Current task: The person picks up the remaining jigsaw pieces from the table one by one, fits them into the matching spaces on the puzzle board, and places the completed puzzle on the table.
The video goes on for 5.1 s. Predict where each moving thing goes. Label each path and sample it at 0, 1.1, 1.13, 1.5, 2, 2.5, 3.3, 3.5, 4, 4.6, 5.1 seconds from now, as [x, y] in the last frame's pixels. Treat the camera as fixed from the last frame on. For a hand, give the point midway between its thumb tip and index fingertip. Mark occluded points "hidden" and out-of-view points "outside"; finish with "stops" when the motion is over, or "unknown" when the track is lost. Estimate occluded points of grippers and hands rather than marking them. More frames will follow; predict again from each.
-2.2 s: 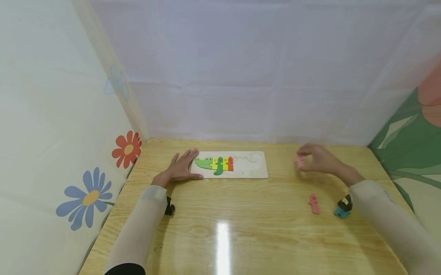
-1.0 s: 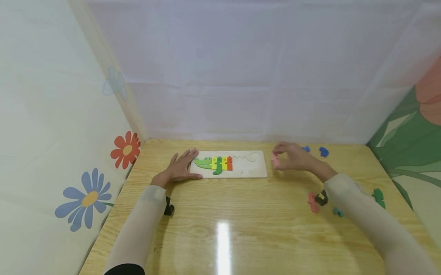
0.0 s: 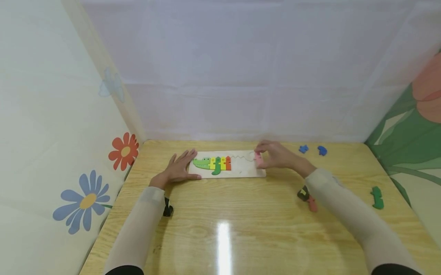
light pink puzzle piece: [258, 160] [248, 161] [248, 161] [244, 161] [240, 161] [236, 161] [234, 162] stops
right hand: [248, 161] [238, 162] [238, 162] [235, 162] [230, 163] [227, 163] [224, 164] stops

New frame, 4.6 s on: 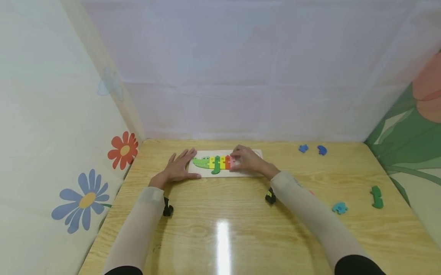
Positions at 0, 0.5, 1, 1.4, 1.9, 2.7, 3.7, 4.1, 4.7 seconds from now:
right hand: [222, 164] [222, 164] [222, 163] [225, 162] [228, 162] [235, 166] [252, 168] [261, 171] [273, 176]

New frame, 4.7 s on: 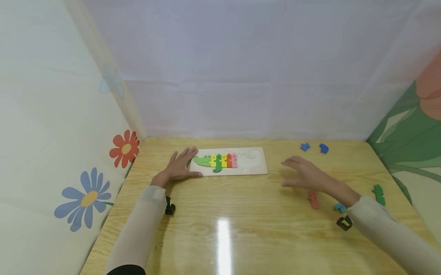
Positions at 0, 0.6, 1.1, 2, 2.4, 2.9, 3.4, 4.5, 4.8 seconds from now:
right hand: [275, 174] [283, 179] [290, 185] [300, 196] [303, 199] [304, 200] [303, 200] [303, 197] [303, 194]

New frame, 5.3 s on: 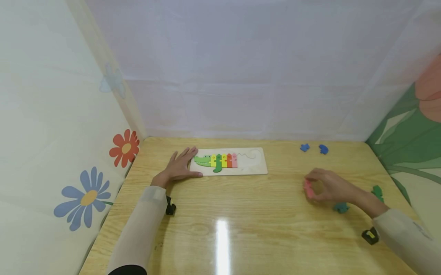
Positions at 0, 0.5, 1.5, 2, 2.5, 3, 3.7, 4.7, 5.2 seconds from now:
dark pink puzzle piece: [309, 190] [304, 185] [294, 177] [289, 174] [285, 170] [281, 167] [276, 165] [266, 162] [262, 160]
right hand: [300, 188] [294, 183] [285, 176] [281, 173] [276, 170] [273, 168] [267, 165] [258, 161] [253, 161]

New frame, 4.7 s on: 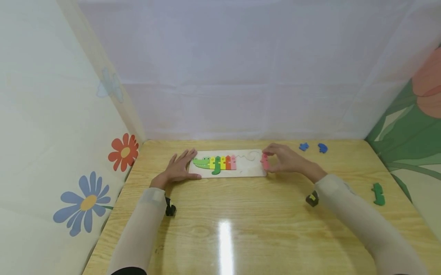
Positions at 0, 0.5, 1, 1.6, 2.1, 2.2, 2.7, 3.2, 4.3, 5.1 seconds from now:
dark pink puzzle piece: [265, 162] [261, 160] [256, 159] [252, 159] [248, 159] [248, 159] [243, 160] [240, 160] stops
right hand: [257, 162] [252, 161] [247, 160] [243, 159] [240, 159] [239, 160] [235, 160] [231, 161] stops

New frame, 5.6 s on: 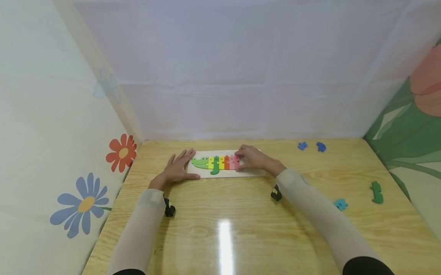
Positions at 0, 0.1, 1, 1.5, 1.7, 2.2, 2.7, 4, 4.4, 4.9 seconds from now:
right hand: [228, 163] [228, 162] [228, 164] [234, 162] [237, 162] [247, 164] [254, 165] [282, 165] [291, 167] [305, 168]

